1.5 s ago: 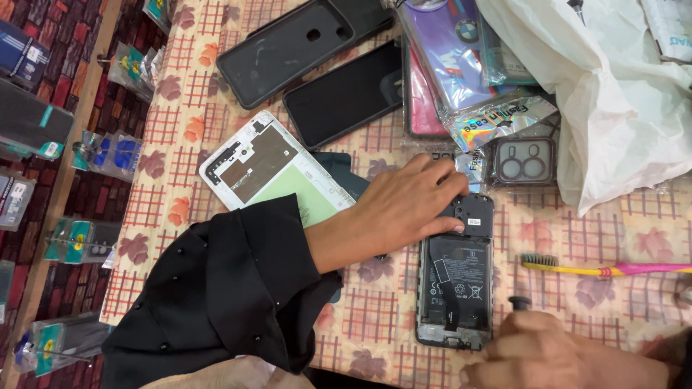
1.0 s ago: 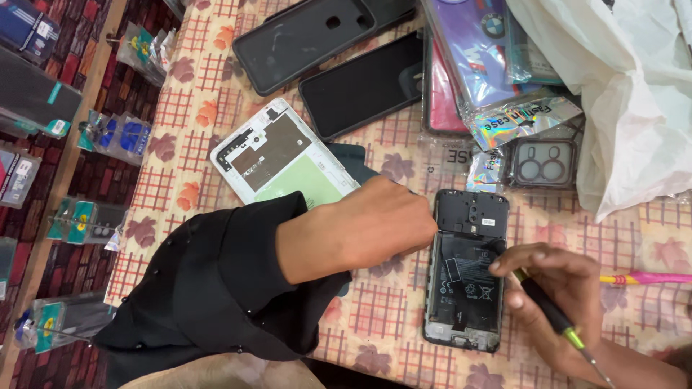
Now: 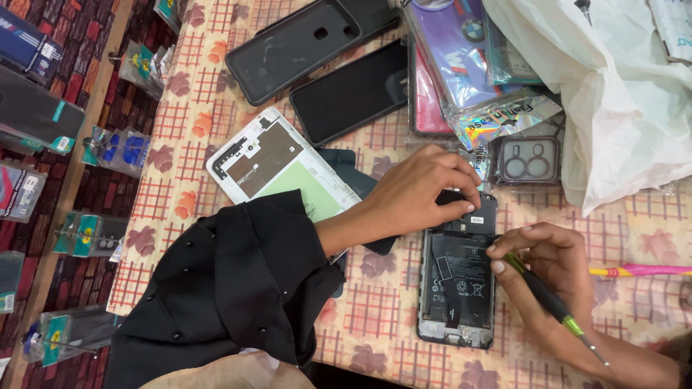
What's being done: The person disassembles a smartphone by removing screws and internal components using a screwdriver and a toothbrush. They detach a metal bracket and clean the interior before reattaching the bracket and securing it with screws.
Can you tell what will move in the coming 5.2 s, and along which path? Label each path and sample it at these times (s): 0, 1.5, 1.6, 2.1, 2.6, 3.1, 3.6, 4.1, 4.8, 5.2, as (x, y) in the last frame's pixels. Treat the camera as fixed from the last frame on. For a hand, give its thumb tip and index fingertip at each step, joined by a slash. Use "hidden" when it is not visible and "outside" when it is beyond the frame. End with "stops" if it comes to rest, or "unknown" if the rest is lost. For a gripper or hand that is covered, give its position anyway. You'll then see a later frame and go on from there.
black and green screwdriver: (549, 301) (559, 298) (558, 298) (556, 299) (567, 206) (581, 205) (569, 185) (540, 201) (533, 201) (521, 201)
left hand: (466, 211)/(469, 205) (472, 212)/(468, 200) (473, 212)/(466, 201) (471, 213)/(465, 204) (475, 214)/(465, 204) (473, 213)/(459, 203) (463, 226)/(481, 205) (467, 224)/(485, 202) (464, 225)/(482, 203) (464, 226)/(478, 204)
right hand: (501, 265)/(528, 233) (506, 260)/(533, 227) (507, 261)/(531, 228) (503, 265)/(531, 229) (553, 238)/(616, 182) (569, 219)/(586, 202) (569, 194)/(661, 139) (550, 205)/(604, 175) (536, 208)/(595, 181) (498, 218)/(561, 189)

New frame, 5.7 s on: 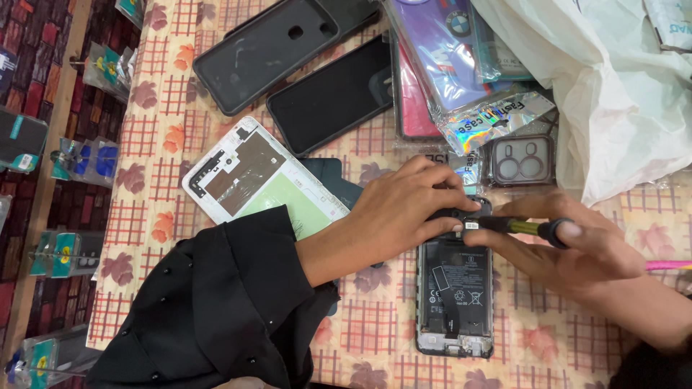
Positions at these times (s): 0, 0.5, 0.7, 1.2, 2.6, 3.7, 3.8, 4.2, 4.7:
black and green screwdriver: (517, 226) (522, 207) (522, 218) (533, 205) (510, 217) (528, 211) (520, 224) (528, 212) (569, 197)
left hand: (458, 233)/(473, 209) (459, 234)/(474, 210) (456, 233)/(473, 210) (436, 248)/(475, 202) (440, 251)/(469, 192) (434, 234)/(453, 209) (433, 233)/(451, 208) (429, 245)/(423, 226) (439, 228)/(437, 226)
right hand: (499, 246)/(514, 219) (498, 225)/(538, 193) (489, 238)/(517, 205) (507, 227)/(575, 202) (504, 230)/(539, 208) (505, 234)/(568, 218) (503, 237)/(571, 229) (508, 225)/(572, 211) (530, 210)/(647, 192)

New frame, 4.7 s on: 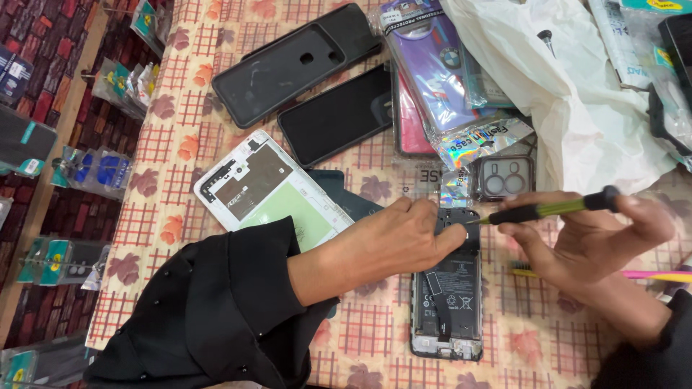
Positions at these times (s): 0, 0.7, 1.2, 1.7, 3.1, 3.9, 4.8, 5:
black and green screwdriver: (546, 209) (510, 225) (494, 233) (490, 225) (507, 210) (500, 220) (553, 221) (555, 216)
black motherboard cover bracket: (460, 224) (460, 224) (460, 224) (460, 224) (460, 224) (460, 224) (470, 228) (473, 231)
left hand: (431, 234)/(430, 232) (421, 236)/(424, 229) (418, 248)/(425, 233) (421, 244)/(424, 231) (417, 243)/(438, 223) (427, 248)/(429, 217) (437, 237)/(460, 211) (440, 241)/(463, 213)
right hand: (512, 221)/(609, 203) (488, 247)/(558, 230) (488, 247)/(537, 230) (486, 250)/(528, 223) (481, 225)/(537, 200) (479, 232)/(527, 212) (516, 225)/(579, 195) (519, 223)/(581, 193)

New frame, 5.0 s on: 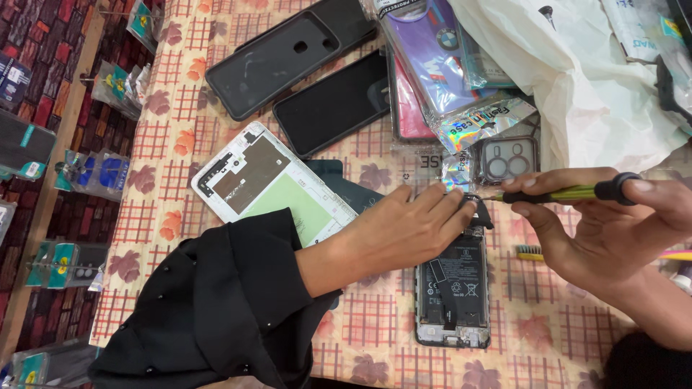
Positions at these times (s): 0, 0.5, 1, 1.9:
black and green screwdriver: (562, 194) (583, 195) (573, 208) (473, 278)
black motherboard cover bracket: (478, 214) (480, 204) (416, 296) (381, 296)
left hand: (444, 227)/(467, 198) (455, 204)/(469, 190) (412, 288)/(436, 294) (382, 303)/(396, 297)
right hand: (524, 205)/(589, 168) (537, 196)/(636, 169) (520, 223)/(587, 182) (520, 276)/(452, 295)

